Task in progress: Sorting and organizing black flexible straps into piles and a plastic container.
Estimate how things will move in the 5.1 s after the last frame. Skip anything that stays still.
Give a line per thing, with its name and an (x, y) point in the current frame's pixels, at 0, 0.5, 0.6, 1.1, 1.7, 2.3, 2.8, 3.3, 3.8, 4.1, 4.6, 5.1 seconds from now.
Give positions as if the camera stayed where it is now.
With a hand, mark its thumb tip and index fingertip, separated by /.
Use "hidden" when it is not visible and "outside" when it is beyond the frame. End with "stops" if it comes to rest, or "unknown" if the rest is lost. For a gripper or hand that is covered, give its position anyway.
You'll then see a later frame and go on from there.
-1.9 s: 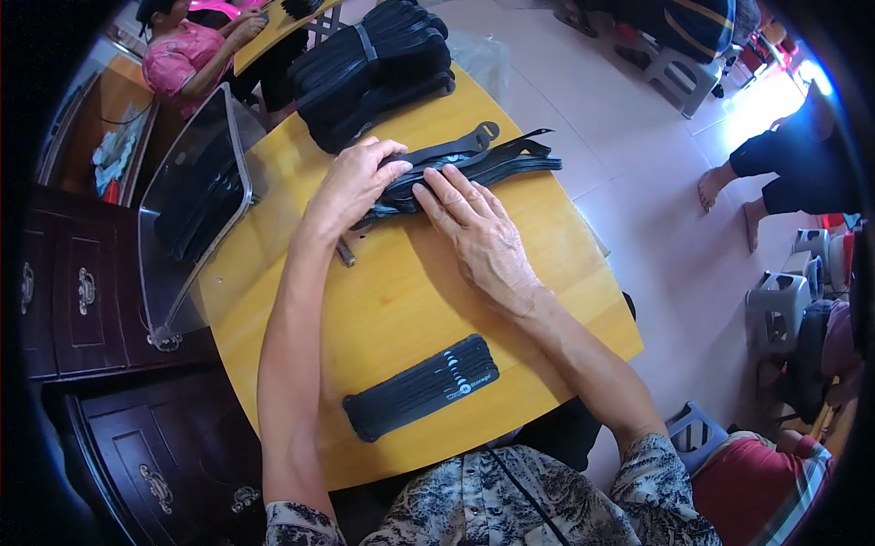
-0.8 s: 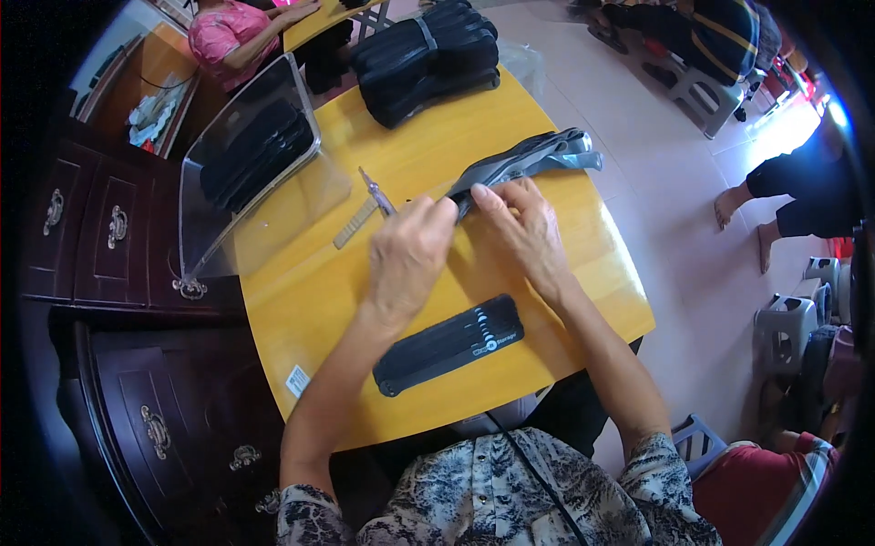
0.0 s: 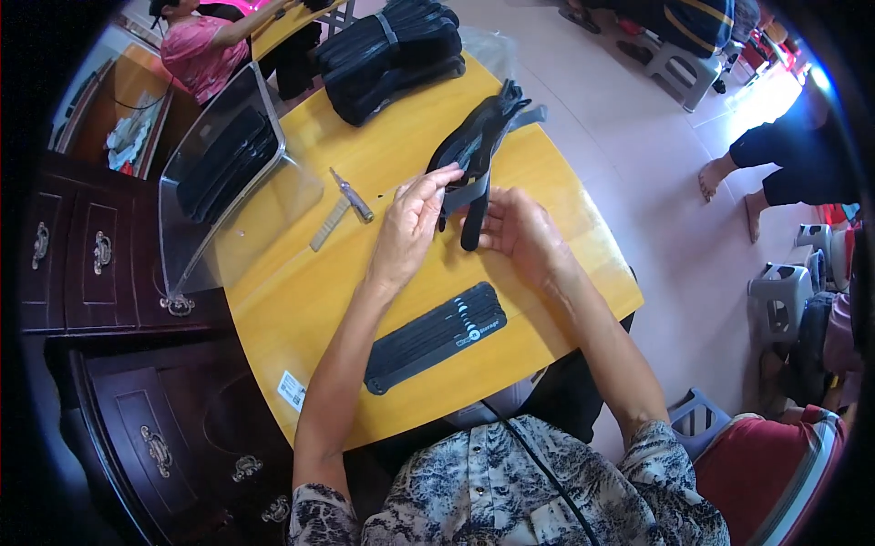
loose bunch of black straps: (476, 147) (474, 142) (470, 132) (470, 120) (404, 176) (365, 157) (415, 155) (403, 143) (389, 119) (394, 125) (330, 93) (430, 99)
black slotted strap: hidden hidden hidden (505, 164) (724, 99) (490, 168) hidden hidden hidden hidden (489, 187) (489, 187)
black strap with white logo: hidden hidden hidden hidden hidden hidden (442, 178) (443, 189) (427, 190) (438, 219) (526, 447) (642, 320)
black strap with white logo: hidden hidden hidden hidden hidden hidden (442, 178) (443, 189) (427, 190) (438, 219) (526, 447) (642, 320)
left hand: (442, 201)/(459, 176) (470, 167)/(455, 172) (471, 156)/(461, 160) (464, 139)/(462, 173) (375, 222)/(400, 236) (351, 217)/(398, 206) (401, 211)/(395, 201) (411, 166)/(430, 139) (397, 153)/(389, 99) (415, 193)/(399, 130) (375, 99)/(361, 107) (436, 124)/(415, 93)
right hand: (489, 191)/(466, 196) (475, 190)/(462, 186) (472, 189)/(460, 180) (497, 173)/(501, 175) (730, 127)/(729, 129) (489, 176)/(506, 166) (426, 162)/(461, 177) (432, 139)/(435, 160) (435, 124)/(425, 152) (403, 167)/(414, 203) (395, 427)/(401, 421) (620, 281)/(597, 334)

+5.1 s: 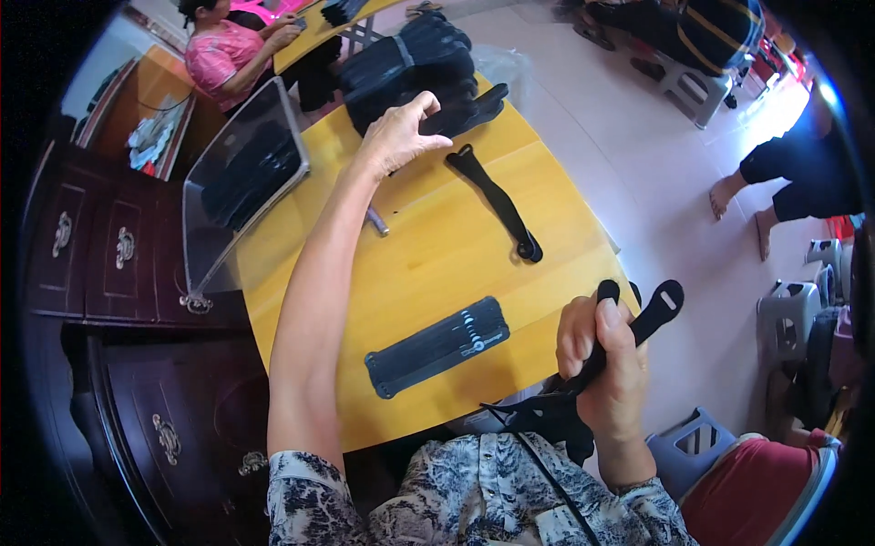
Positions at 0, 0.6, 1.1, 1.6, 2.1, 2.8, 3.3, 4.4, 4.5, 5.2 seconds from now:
loose bunch of black straps: (444, 120) (435, 141) stops
black strap with tape patch: (596, 348) (486, 341) (375, 381) (316, 346) (337, 390) (344, 355) (338, 374) (316, 374) (318, 379) (295, 415)
black strap with white logo: (632, 334) (506, 341) (379, 366) (304, 357) (345, 363) (361, 251) (311, 299) (275, 368) (275, 368) (275, 391)
black strap with white logo: (632, 334) (506, 341) (379, 366) (304, 357) (345, 363) (361, 251) (311, 299) (275, 368) (275, 368) (275, 391)
left hand: (450, 143)/(430, 113) (464, 293)/(476, 294) (304, 343)/(313, 338) (227, 354)/(249, 321) (274, 297)/(302, 290) (305, 215)/(325, 218) (223, 272)/(259, 254) (192, 312)/(245, 301) (193, 312)/(246, 301) (294, 396)/(266, 381)
right hand: (611, 298)/(589, 347) (469, 310)/(466, 344) (379, 327)/(354, 356) (332, 385)/(332, 355) (301, 332)/(307, 322) (380, 406)/(379, 403) (412, 403)/(410, 391) (332, 402)/(318, 385) (330, 399)/(320, 383) (281, 394)/(300, 388)

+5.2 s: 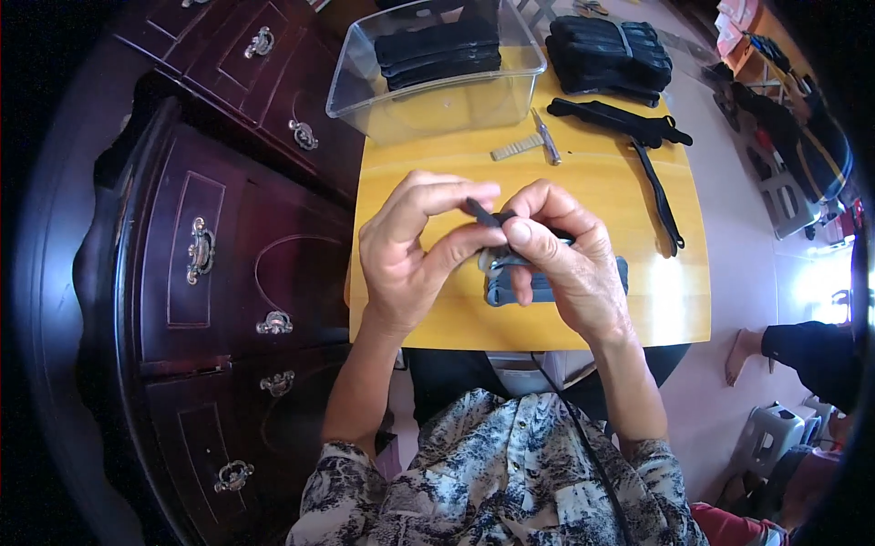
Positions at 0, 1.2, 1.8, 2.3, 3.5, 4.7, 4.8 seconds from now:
black strap with tape patch: (492, 254) (461, 259) (569, 360) (581, 414) (527, 291) hidden hidden
black strap with white logo: (484, 218) (447, 204) (370, 180) (443, 316) (380, 320) (490, 337) (519, 284)
black strap with white logo: (484, 218) (447, 204) (370, 180) (443, 316) (380, 320) (490, 337) (519, 284)
left hand: (500, 235)/(484, 202) (413, 104)/(425, 113) (318, 91)/(327, 96) (487, 251)/(494, 254) (394, 239)/(409, 245) (518, 295)/(531, 295) (498, 301)/(518, 302)
right hand: (511, 220)/(511, 229) (465, 231)/(452, 244) (635, 286)/(595, 289) (625, 368)/(612, 363) (534, 304)/(538, 299) (545, 276)/(536, 267) (592, 222)/(574, 215)

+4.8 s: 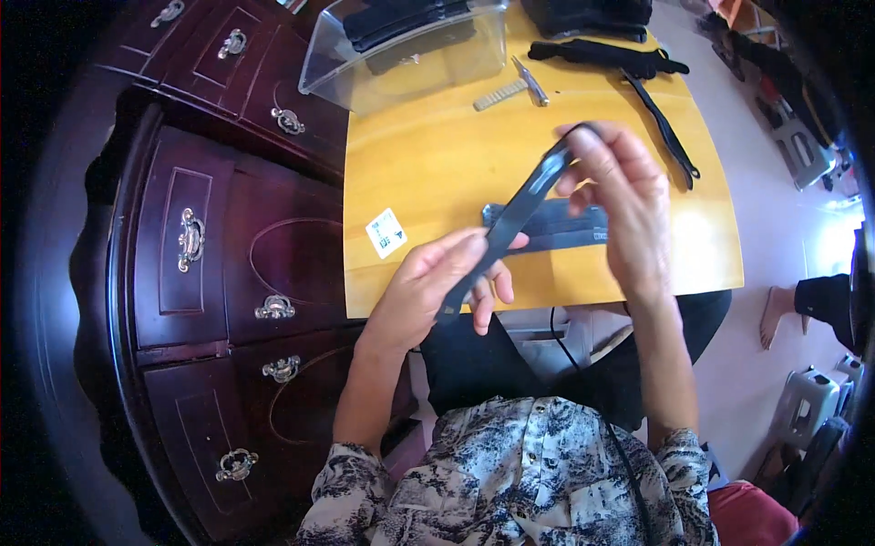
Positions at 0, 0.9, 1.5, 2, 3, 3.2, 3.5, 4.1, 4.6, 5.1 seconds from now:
black strap with white logo: (511, 221) (404, 181) (420, 210) (413, 219) (406, 217) (426, 207) (452, 201) (425, 202) (436, 201) (431, 208)
black strap with white logo: (511, 221) (404, 181) (420, 210) (413, 219) (406, 217) (426, 207) (452, 201) (425, 202) (436, 201) (431, 208)
left hand: (488, 243)/(517, 247) (422, 246)/(415, 235) (440, 264)/(435, 250) (433, 280)/(424, 267) (434, 274)/(427, 272) (434, 273)/(434, 270) (440, 274)/(434, 271) (432, 261)/(431, 269) (441, 264)/(437, 272) (414, 260)/(428, 265)
right hand: (582, 137)/(562, 136) (443, 264)/(439, 242) (461, 258)/(456, 250) (444, 263)/(444, 260) (447, 266)/(446, 259) (449, 265)/(447, 257) (450, 267)/(458, 261) (443, 260)/(447, 252) (438, 269)/(451, 258) (426, 272)/(431, 255)

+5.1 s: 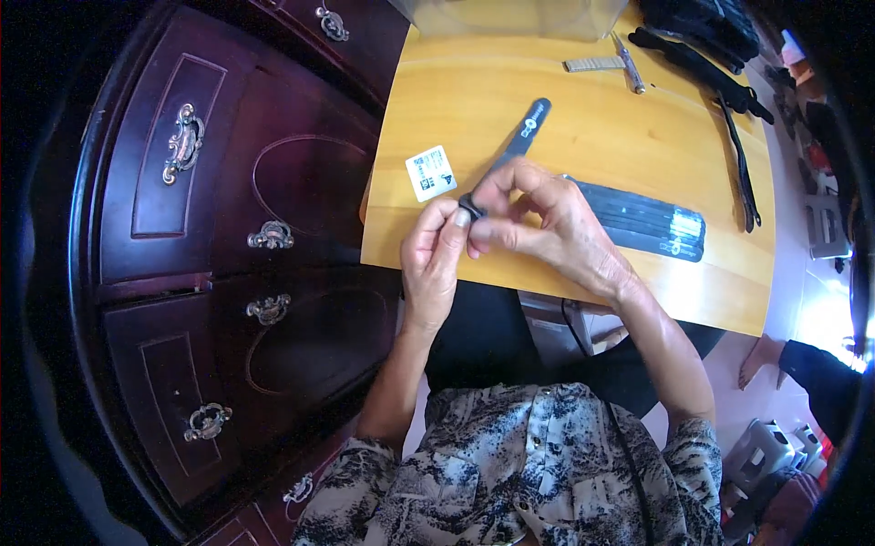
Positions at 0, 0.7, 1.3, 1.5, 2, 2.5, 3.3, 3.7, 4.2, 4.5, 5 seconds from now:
black strap with white logo: (503, 158) (493, 172) (479, 160) (492, 153) (483, 158) (478, 159) (576, 174) (582, 182) (557, 135) (465, 108) (505, 117)
black strap with white logo: (503, 158) (516, 150) (486, 163) (491, 153) (482, 157) (488, 168) (616, 88) (661, 62) outside (808, 120) (777, 352)
left hand: (466, 213)/(479, 223) (493, 210)/(500, 212) (498, 195)/(494, 199) (480, 192)/(502, 184) (463, 178)/(496, 178) (502, 190)/(507, 199) (545, 228)/(538, 249) (512, 267)/(509, 284) (470, 232)/(477, 246) (442, 141)/(459, 159) (471, 156)/(472, 155)
right hand: (483, 232)/(490, 213) (523, 130)/(509, 141) (504, 151)/(495, 163) (495, 183)/(490, 181) (502, 212)/(492, 185) (525, 187)/(508, 174) (654, 27)/(614, 28) (723, 9)/(699, 2) unknown

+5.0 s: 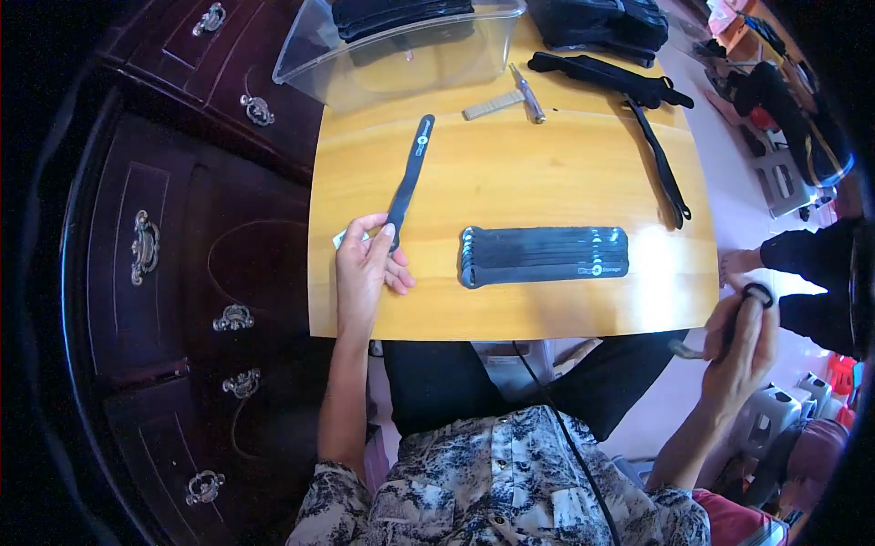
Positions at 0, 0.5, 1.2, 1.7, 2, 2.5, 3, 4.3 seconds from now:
black strap with white logo: (722, 344) (571, 336) (521, 350) (530, 348) (546, 318) (540, 304) (544, 294) (542, 288)
left hand: (387, 225)/(391, 222) (405, 272)/(412, 254) (488, 343)/(498, 338) (456, 346)/(471, 340) (457, 317)/(463, 313) (458, 307)/(468, 296) (463, 294)/(458, 290) (466, 293)/(457, 292)
right hand: (752, 298)/(733, 274) (588, 344)/(579, 314) (551, 361)/(567, 347) (612, 343)/(605, 343) (619, 319)/(617, 319) (635, 300)/(625, 296) (640, 288)/(645, 299) (636, 280)/(641, 291)

